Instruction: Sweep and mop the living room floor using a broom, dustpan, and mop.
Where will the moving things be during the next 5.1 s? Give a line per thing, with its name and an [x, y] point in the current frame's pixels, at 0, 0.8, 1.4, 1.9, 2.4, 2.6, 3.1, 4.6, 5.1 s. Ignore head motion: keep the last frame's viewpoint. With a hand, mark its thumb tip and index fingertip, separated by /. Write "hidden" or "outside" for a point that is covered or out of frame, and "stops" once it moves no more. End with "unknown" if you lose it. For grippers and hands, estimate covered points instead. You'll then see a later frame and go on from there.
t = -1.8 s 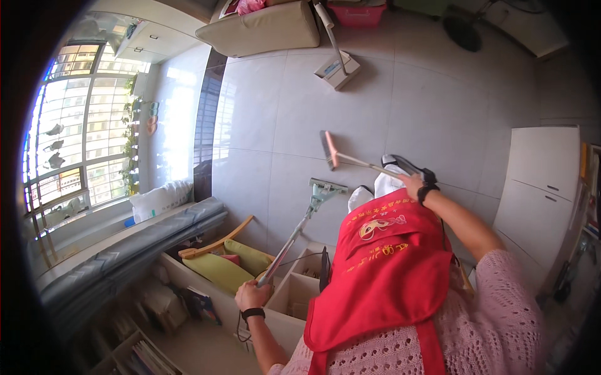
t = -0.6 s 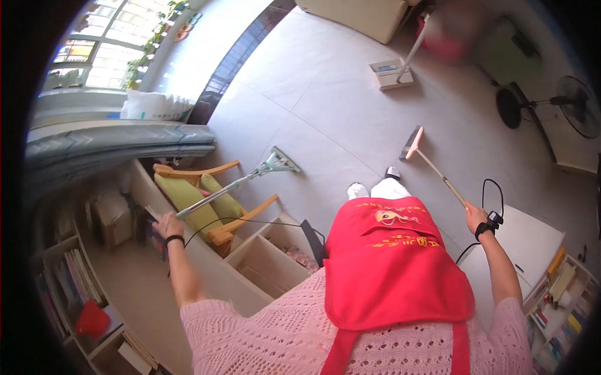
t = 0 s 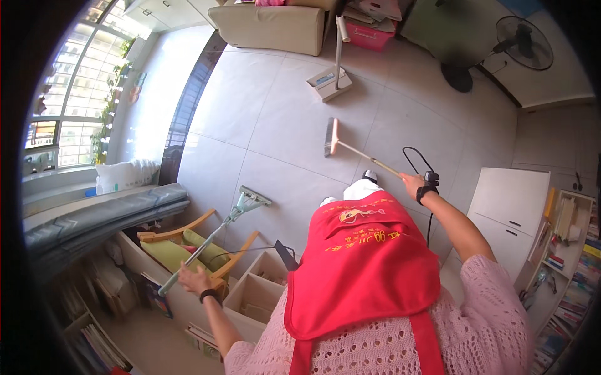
pink-headed broom with long handle: [362, 156] [379, 125] [398, 120] [375, 106] [320, 109] [331, 92] [403, 98] [439, 113] [422, 160]
beige long-handled dustpan: [332, 82] [332, 82] [332, 82] [320, 83] [257, 100] [244, 114] [286, 103] [346, 106] [344, 104]
mint-green sponge mop: [219, 230] outside outside outside outside outside hidden hidden hidden
left hand: [198, 267]/[183, 262] [263, 185]/[253, 181] [343, 44]/[318, 41] [262, 52]/[264, 50] [207, 103]/[208, 96] [211, 107]/[212, 98] [239, 83]/[242, 76] [318, 68]/[310, 74] [319, 68]/[311, 75]
right hand: [407, 179]/[404, 175] [408, 150]/[405, 147] [433, 172]/[433, 171] [409, 152]/[407, 150] [357, 123]/[355, 125] [360, 108]/[362, 115] [415, 132]/[416, 132] [433, 144]/[433, 141] [421, 221]/[426, 209]

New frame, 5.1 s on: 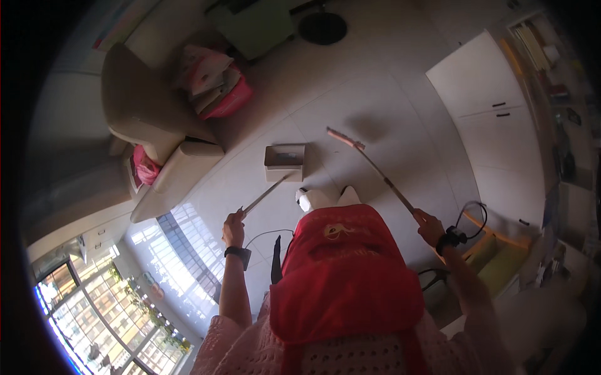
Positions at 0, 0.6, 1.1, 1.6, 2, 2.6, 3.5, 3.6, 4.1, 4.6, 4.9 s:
pink-headed broom with long handle: [378, 172] [422, 184] [407, 184] [430, 188] [413, 187] [439, 155] [427, 225] [408, 226] [375, 220] [367, 231] [359, 220]
beige long-handled dustpan: [285, 165] [291, 165] [295, 165] [297, 166] [302, 164] [312, 161] [304, 167] [297, 168] [292, 175] [290, 175] [287, 176]
left hand: [240, 211]/[242, 216] [233, 208]/[236, 214] [227, 203]/[230, 207] [234, 205]/[235, 212] [239, 199]/[240, 208] [239, 206]/[240, 213] [230, 195]/[231, 202] [226, 199]/[227, 204] [234, 203]/[234, 206] stops
right hand: [421, 222]/[417, 207] [416, 224]/[419, 218] [412, 238]/[414, 232] [420, 221]/[424, 216] [421, 237]/[419, 233] [420, 188]/[422, 183] [405, 250]/[405, 248] [385, 256]/[387, 253] [357, 277]/[366, 266] [343, 265]/[344, 265] [350, 253]/[354, 251]

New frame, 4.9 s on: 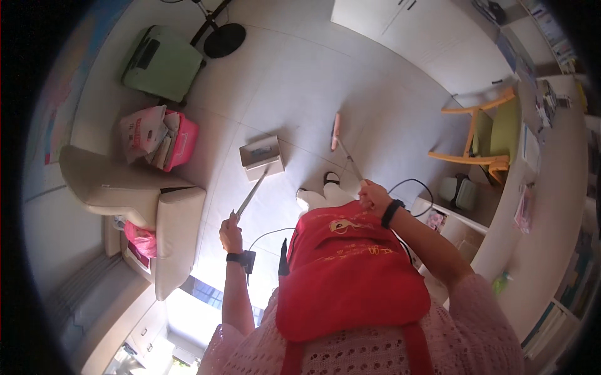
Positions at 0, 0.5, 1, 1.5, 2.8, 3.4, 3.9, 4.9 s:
pink-headed broom with long handle: [347, 156] [359, 87] [311, 99] [317, 99] [282, 105] [276, 68] [293, 85] [329, 103]
beige long-handled dustpan: [262, 160] [268, 177] [288, 193] [303, 183] [320, 156] [315, 139] [304, 133] [309, 143]
left hand: [232, 215]/[235, 220] [252, 256]/[256, 257] [307, 280]/[312, 277] [318, 256]/[320, 257] [374, 218]/[375, 221] [353, 195]/[355, 201] [325, 186]/[324, 195] [298, 173]/[299, 179]
right hand: [360, 191]/[363, 186] [375, 121]/[375, 119] [356, 118]/[344, 109] [366, 74]/[349, 77] [295, 68]/[290, 73] [309, 16]/[296, 29] [335, 57]/[320, 65] [377, 95]/[367, 94]

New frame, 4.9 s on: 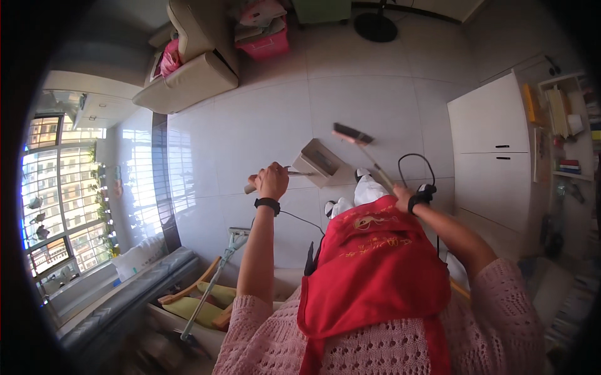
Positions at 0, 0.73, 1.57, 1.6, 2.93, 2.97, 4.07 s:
pink-headed broom with long handle: [370, 159] [366, 159] [385, 147] [378, 153] [349, 175] [349, 170] [309, 195]
beige long-handled dustpan: [316, 163] [310, 174] [312, 179] [311, 181] [296, 200] [295, 200] [272, 197]
left hand: [284, 168]/[281, 171] [284, 189]/[281, 191] [276, 208]/[274, 209] [276, 209]/[275, 209] [272, 230]/[270, 230] [271, 231]/[269, 231] [296, 221]/[292, 223]
right hand: [399, 199]/[397, 189] [394, 195]/[392, 188] [407, 177]/[406, 172] [405, 186]/[403, 179] [407, 199]/[399, 187] [405, 195]/[398, 183] [362, 208]/[352, 191]

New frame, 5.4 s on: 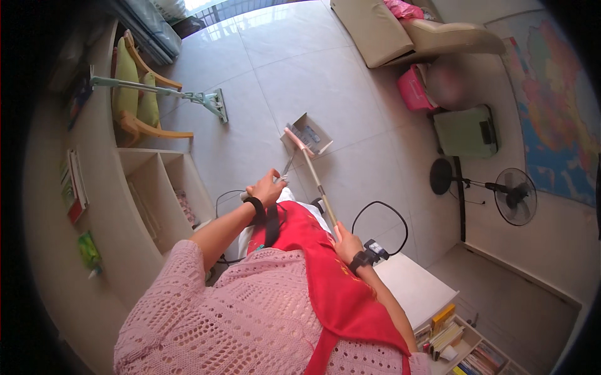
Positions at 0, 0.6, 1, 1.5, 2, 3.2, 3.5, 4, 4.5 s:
pink-headed broom with long handle: [317, 183] [330, 182] [323, 184] [331, 191] [323, 163] [325, 190] [320, 193] [319, 203] [342, 192]
right hand: [332, 237]/[341, 222] [364, 245]/[364, 226] [341, 239]/[343, 224] [367, 254]/[372, 237] [336, 215]/[331, 225] [354, 246]/[344, 253] [348, 255]/[339, 261] [345, 271]/[335, 278] [376, 294]/[368, 298]

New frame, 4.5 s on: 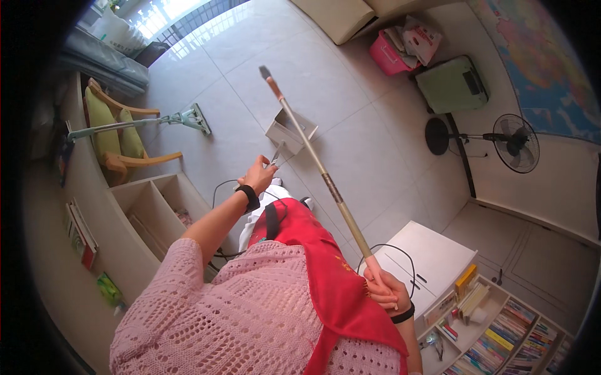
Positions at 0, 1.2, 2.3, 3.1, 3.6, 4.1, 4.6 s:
pink-headed broom with long handle: [325, 175] [344, 147] [353, 179] [347, 187] [338, 179] [332, 163] [355, 137]
beige long-handled dustpan: [290, 132] [291, 127] [291, 133] [289, 136] [290, 135] [288, 126] [301, 121]
left hand: [276, 168]/[266, 164] [282, 152]/[274, 149] [284, 146]/[276, 144] [274, 144]/[267, 142] [272, 136]/[268, 131] [273, 120]/[271, 117] [280, 121]/[275, 119]
right hand: [382, 272]/[374, 277] [390, 265]/[386, 260] [400, 314]/[397, 305] [397, 296]/[395, 289] [379, 253]/[376, 252] [377, 226]/[373, 225] [405, 180]/[403, 180]

